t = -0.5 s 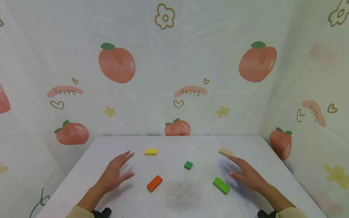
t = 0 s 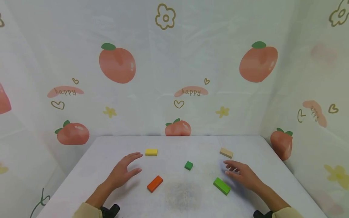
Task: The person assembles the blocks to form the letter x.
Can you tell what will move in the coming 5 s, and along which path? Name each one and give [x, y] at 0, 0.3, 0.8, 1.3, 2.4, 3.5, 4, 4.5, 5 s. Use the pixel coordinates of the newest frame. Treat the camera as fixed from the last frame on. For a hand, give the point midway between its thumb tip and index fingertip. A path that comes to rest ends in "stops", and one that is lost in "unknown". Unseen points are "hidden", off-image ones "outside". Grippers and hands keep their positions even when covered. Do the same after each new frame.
light green rectangular block: [222, 186] [222, 186] [222, 186] [222, 186] [220, 184] [219, 177] [218, 173] [215, 170] [214, 168]
left hand: [139, 163] [145, 163] [155, 162] [162, 162] [178, 162] [183, 164] [184, 165] stops
right hand: [224, 169] [221, 171] [219, 173] [216, 178] [217, 187] [216, 180] [215, 175] [212, 172] [209, 170]

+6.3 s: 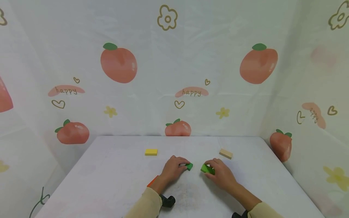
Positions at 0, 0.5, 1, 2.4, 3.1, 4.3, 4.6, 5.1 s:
light green rectangular block: [208, 170] [206, 172] [205, 172] [200, 171] [197, 170] stops
left hand: [187, 167] [187, 166] [187, 167] [187, 167] [187, 166] [186, 165] [185, 165] [178, 166]
right hand: [203, 171] [202, 173] [200, 173] [196, 172] [193, 172] [191, 169] [191, 166] [190, 166]

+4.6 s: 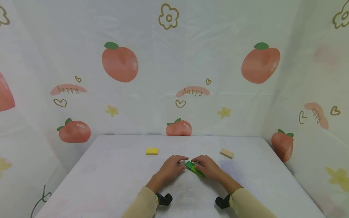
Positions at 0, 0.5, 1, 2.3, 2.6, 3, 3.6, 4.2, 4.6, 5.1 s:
left hand: [186, 164] [179, 166] [172, 168] [165, 176] [164, 177] [163, 180] [163, 183] [161, 184] stops

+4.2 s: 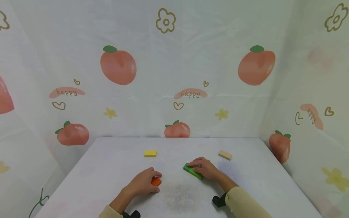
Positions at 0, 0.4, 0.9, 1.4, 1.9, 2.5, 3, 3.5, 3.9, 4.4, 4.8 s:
orange rectangular block: [155, 183] [155, 183] [155, 183] [157, 183] [162, 176] [166, 173] [168, 172] [171, 170] [174, 171] [179, 172] [181, 173]
left hand: [159, 186] [158, 187] [157, 187] [159, 185] [164, 179] [168, 173] [169, 172] [173, 171] [176, 171] [180, 173] [182, 174]

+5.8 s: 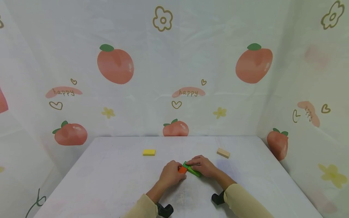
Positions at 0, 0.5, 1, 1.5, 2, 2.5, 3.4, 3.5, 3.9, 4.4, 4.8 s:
left hand: [183, 174] [183, 174] [183, 173] [181, 171] [181, 171] [181, 172] [175, 162] [172, 161] [163, 156] [157, 156] [154, 155]
right hand: [188, 167] [188, 167] [187, 167] [186, 167] [186, 170] [186, 170] [185, 174] stops

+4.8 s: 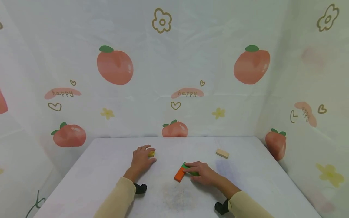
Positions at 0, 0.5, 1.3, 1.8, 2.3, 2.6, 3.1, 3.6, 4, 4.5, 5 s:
yellow rectangular block: [151, 154] [150, 153] [150, 153] [149, 153] [149, 151] [149, 151] [152, 150] [157, 150] [161, 150] [165, 152] [168, 157]
left hand: [154, 156] [151, 155] [149, 155] [148, 154] [148, 153] [149, 153] [152, 151] [157, 150] [162, 151] [165, 153] [169, 157]

